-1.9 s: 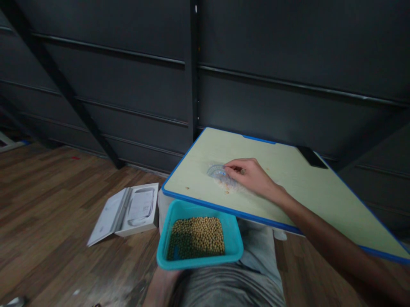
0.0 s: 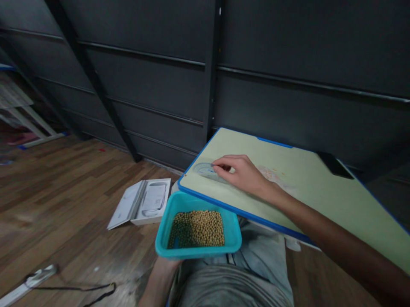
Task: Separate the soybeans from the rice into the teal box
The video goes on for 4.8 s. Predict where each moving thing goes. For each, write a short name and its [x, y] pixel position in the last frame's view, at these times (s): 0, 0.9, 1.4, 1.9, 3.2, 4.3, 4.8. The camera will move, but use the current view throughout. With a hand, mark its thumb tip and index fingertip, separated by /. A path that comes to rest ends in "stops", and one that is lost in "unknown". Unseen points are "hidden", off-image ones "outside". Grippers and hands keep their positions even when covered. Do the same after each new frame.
teal plastic box: [198, 227] [195, 227] [202, 232] [203, 233] [204, 233] hidden [209, 232]
clear plastic protractor: [206, 171] [230, 159] [252, 162] [248, 165] [241, 173] [229, 180] [226, 182]
right hand: [216, 169]/[210, 171] [240, 156]/[234, 157] [256, 157]/[252, 159] [253, 161]/[251, 166] [247, 171]/[243, 173] [235, 177]/[229, 178] [232, 178]/[225, 179]

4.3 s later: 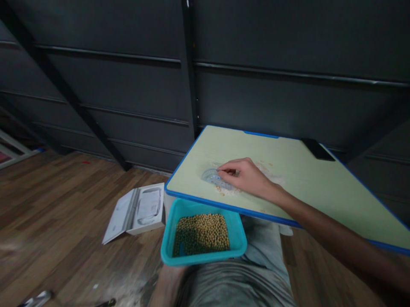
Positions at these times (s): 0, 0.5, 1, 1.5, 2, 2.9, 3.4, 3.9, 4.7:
clear plastic protractor: [217, 178] [213, 180] [209, 182] [206, 185] [207, 187] [206, 190] [206, 190] [206, 189] [227, 169]
small cluster of soybeans: [221, 190] [218, 191] [216, 194] [215, 195] [215, 197] [214, 200] [214, 201] hidden hidden
right hand: [221, 174]/[216, 176] [219, 176]/[212, 178] [215, 178]/[209, 179] [213, 180]/[207, 180] [214, 182]/[208, 183] [213, 184]/[207, 186] [213, 185]/[207, 186] [212, 185]/[207, 187] [236, 169]/[233, 171]

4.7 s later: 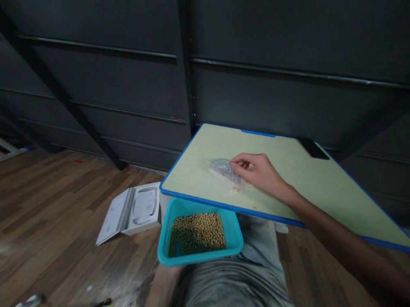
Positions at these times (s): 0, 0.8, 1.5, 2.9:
teal plastic box: [200, 232] [200, 232] [199, 233] [212, 237]
clear plastic protractor: [224, 168] [237, 172] [235, 177] [238, 198]
left hand: [178, 231]/[179, 226] [177, 229]/[179, 223] [178, 226]/[179, 223] [187, 233]/[190, 225]
right hand: [233, 168]/[230, 169] [243, 169]/[240, 171] [242, 173]/[237, 172] [247, 194]/[240, 192]

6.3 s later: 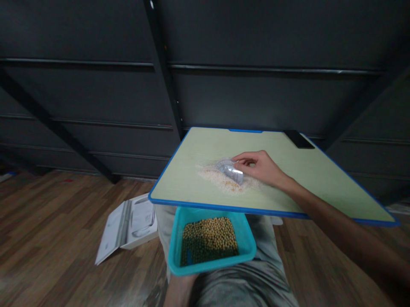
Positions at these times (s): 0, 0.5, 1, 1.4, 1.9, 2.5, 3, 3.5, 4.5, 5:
clear plastic protractor: [231, 171] [227, 173] [225, 180] [224, 183] [223, 184] [222, 187] [221, 190] [221, 192] [221, 194] [221, 196]
small cluster of soybeans: hidden [232, 187] [233, 191] [233, 194] [232, 195] [232, 200] [231, 203] [232, 204] [231, 206] [230, 209]
right hand: [236, 166]/[231, 164] [233, 169]/[224, 167] [230, 175]/[220, 172] [229, 179]/[220, 176] [229, 181]/[220, 178] [227, 184]/[219, 180] [227, 186]/[219, 182] [226, 189]/[217, 184] [227, 191]/[218, 186] [226, 192]/[217, 188]

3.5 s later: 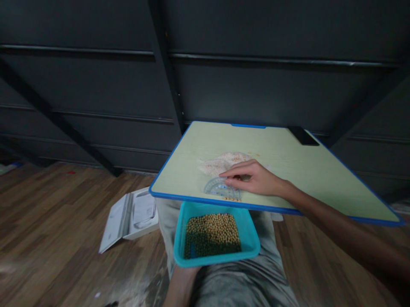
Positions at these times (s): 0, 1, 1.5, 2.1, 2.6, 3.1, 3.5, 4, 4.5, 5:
clear plastic protractor: [222, 188] [222, 190] [222, 191] [227, 173] [228, 169] [227, 173] [227, 174] [226, 179] [225, 181] [224, 189]
right hand: [228, 184]/[219, 179] [228, 186]/[219, 182] [228, 188]/[218, 183] [232, 169]/[222, 166] [234, 165]/[225, 162] [233, 169]/[225, 165] [232, 169]/[226, 166] [231, 174]/[224, 171] [230, 176]/[223, 174] [229, 183]/[222, 181]

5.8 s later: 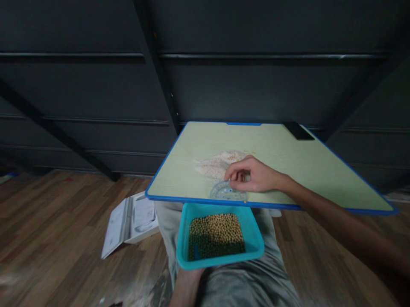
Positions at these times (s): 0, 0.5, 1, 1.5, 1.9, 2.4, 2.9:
teal plastic box: [218, 235] [219, 234] [217, 235] [217, 235] [217, 235] [215, 233] [201, 230]
clear plastic protractor: [227, 191] [223, 173] [227, 162] [225, 166] [223, 170] [220, 171] [190, 187]
left hand: [191, 234]/[196, 227] [194, 231]/[192, 229] [191, 234]/[195, 226] [193, 233]/[195, 227] [192, 233]/[193, 226] [188, 230]/[195, 224] [178, 229]/[180, 226]
right hand: [233, 186]/[227, 185] [227, 170]/[222, 168] [234, 157]/[229, 156] [230, 162]/[225, 160] [228, 166]/[223, 165] [226, 167]/[218, 164] [191, 180]/[185, 180]

